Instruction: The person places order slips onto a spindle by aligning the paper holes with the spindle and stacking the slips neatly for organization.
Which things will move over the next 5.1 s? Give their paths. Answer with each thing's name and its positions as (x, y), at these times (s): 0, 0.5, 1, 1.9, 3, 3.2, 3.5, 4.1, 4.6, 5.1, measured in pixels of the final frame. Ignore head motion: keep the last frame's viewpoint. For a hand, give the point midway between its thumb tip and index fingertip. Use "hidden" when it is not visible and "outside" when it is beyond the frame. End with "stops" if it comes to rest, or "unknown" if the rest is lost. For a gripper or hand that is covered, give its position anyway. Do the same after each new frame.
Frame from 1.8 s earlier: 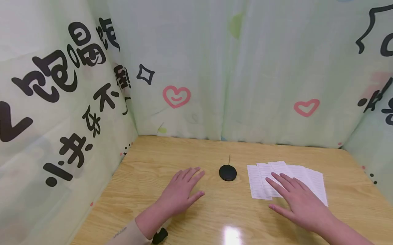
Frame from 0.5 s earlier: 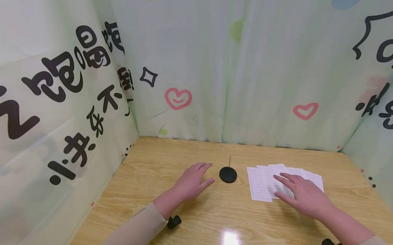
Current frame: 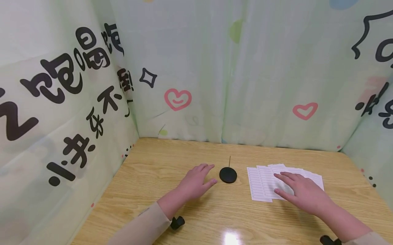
left hand: (220, 171) (222, 170) (226, 169) (231, 172) stops
right hand: (278, 181) (278, 178) (282, 175) (284, 168) (284, 168) (284, 168) (285, 169) (285, 168) (285, 167) (290, 163)

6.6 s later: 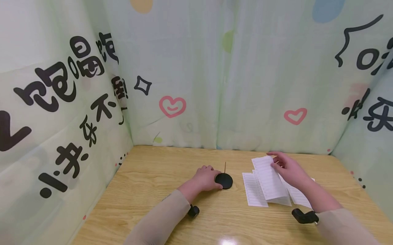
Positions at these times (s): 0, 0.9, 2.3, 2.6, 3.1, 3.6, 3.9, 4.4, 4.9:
white lined order slip: (270, 178) (242, 177) (240, 177) (240, 177) (239, 177) (238, 177) (237, 177) (235, 177) (235, 180)
left hand: (226, 179) (226, 179) (232, 159) (233, 159) (232, 158) (232, 159) (231, 158) (229, 158) (229, 161)
right hand: (272, 159) (247, 158) (245, 158) (245, 158) (245, 158) (244, 158) (244, 158) (244, 159) (242, 162)

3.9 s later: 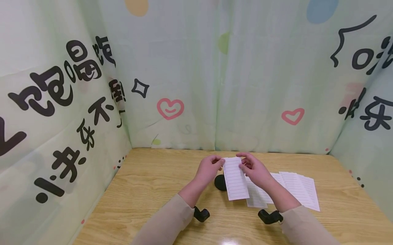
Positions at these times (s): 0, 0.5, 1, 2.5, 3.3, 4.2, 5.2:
white lined order slip: (235, 178) (234, 178) (234, 181) (233, 196) stops
left hand: (229, 160) (228, 159) (227, 163) (226, 178) (226, 177) (227, 180) (226, 180)
right hand: (242, 159) (242, 160) (241, 163) (239, 179) (242, 181) (265, 178) (275, 176)

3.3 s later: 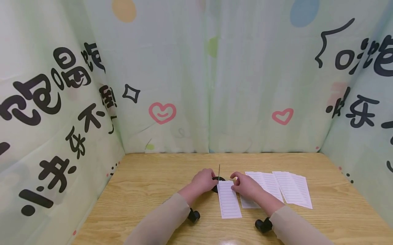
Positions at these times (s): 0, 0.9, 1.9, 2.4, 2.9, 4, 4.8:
right hand: (236, 182) (259, 178) (268, 175) (265, 175) (263, 176) (262, 177) (265, 169)

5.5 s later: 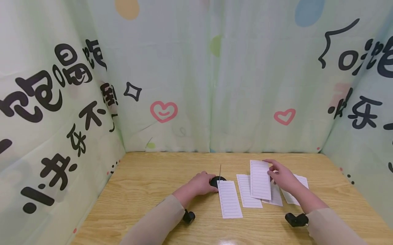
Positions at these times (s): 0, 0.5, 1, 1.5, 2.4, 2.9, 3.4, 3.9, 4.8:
white lined order slip: (260, 180) (255, 178) (238, 179) (233, 180) stops
left hand: (222, 182) (221, 182) (222, 182) (221, 182) (221, 163) (227, 162) stops
right hand: (269, 166) (263, 163) (247, 164) (241, 164) stops

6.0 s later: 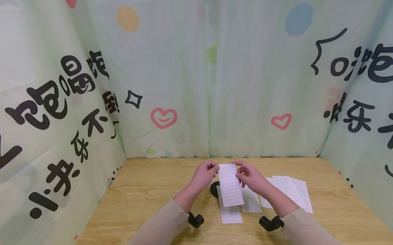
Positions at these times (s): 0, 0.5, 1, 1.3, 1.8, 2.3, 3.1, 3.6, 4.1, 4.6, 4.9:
white lined order slip: (230, 184) (232, 185) (231, 186) (231, 189) (231, 193) (231, 198) (231, 203) stops
left hand: (224, 166) (224, 166) (224, 168) (224, 170) (224, 174) (224, 179) (223, 185) stops
right hand: (237, 167) (238, 168) (238, 169) (238, 171) (238, 176) (237, 181) (237, 186) (237, 187) (240, 186) (249, 184) (252, 182)

